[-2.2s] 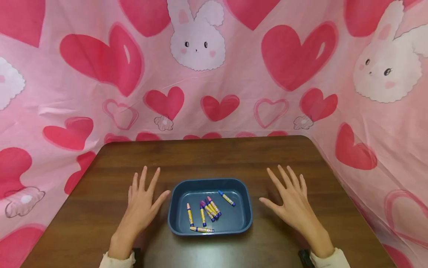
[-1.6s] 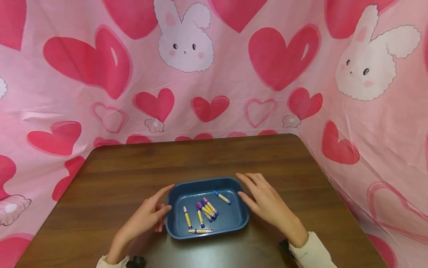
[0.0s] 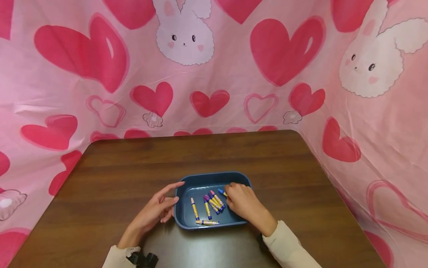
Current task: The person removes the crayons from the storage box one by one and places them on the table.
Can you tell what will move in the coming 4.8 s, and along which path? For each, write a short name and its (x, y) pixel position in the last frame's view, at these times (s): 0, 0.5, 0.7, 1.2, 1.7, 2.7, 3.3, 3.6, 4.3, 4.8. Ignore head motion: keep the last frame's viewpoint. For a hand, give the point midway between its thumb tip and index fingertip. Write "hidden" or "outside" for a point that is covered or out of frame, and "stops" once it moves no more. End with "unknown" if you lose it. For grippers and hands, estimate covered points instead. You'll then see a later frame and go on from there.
blue crayon with yellow wrapper: (225, 194) (232, 188) (238, 183) (259, 177) (264, 184) (264, 191) stops
right hand: (228, 198) (234, 193) (240, 188) (260, 179) (265, 187) (266, 194) (266, 188) (261, 180) (235, 175) (213, 193)

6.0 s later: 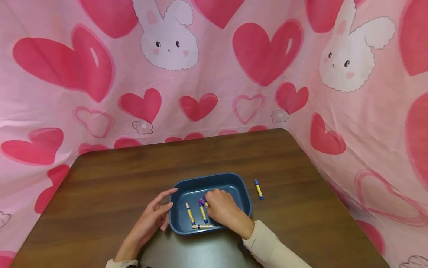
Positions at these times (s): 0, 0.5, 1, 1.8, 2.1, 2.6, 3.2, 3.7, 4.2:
purple crayon with yellow wrapper: hidden hidden (238, 181) (263, 187) stops
right hand: (209, 208) (216, 203) (238, 184) (265, 189) (265, 191) (264, 190) (265, 188) (251, 183) (222, 188)

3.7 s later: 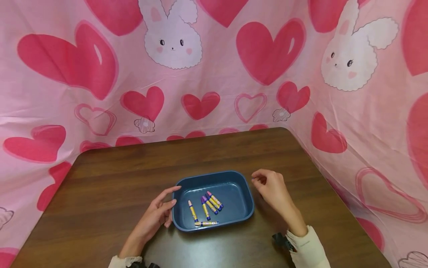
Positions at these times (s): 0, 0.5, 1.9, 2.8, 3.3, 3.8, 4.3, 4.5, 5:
pink crayon with yellow wrapper: (215, 199) (215, 199) (212, 199) (212, 193) (218, 194) (233, 184) (258, 171) (265, 174) (265, 183)
right hand: (254, 181) (225, 186) (211, 204) (212, 197) (218, 198) (234, 189) (260, 175) (266, 176) (267, 184)

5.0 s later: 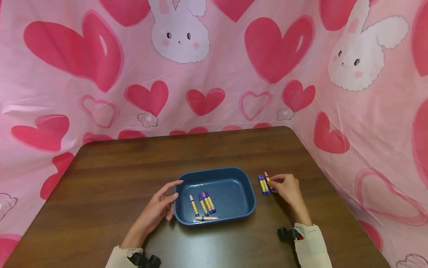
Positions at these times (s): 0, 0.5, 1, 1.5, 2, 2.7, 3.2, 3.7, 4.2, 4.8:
right hand: (270, 182) (270, 184) (270, 184) (272, 182) (263, 179) (217, 191) (213, 204) (209, 207) (207, 205) (206, 199)

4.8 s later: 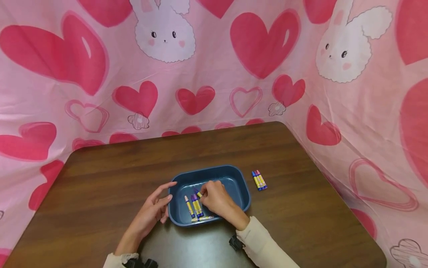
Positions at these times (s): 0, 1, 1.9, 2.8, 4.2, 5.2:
dark violet crayon with yellow wrapper: (201, 196) (220, 181) (262, 167) (263, 180) stops
right hand: (200, 199) (221, 184) (264, 169) (266, 182) (269, 171) (206, 197)

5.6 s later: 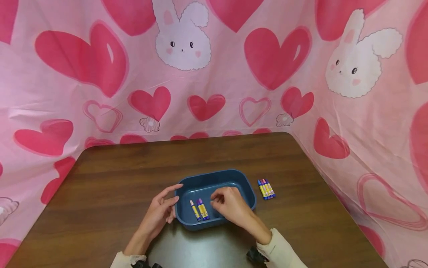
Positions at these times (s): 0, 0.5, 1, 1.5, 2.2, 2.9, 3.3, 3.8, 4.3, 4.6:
white crayon with yellow wrapper: (208, 224) (208, 224) (208, 224) (211, 215) (222, 203) (250, 183) (267, 178) (271, 184) stops
right hand: (210, 203) (212, 203) (215, 227) (214, 219) (223, 208) (251, 187) (268, 183) (274, 186) (275, 188) (276, 189)

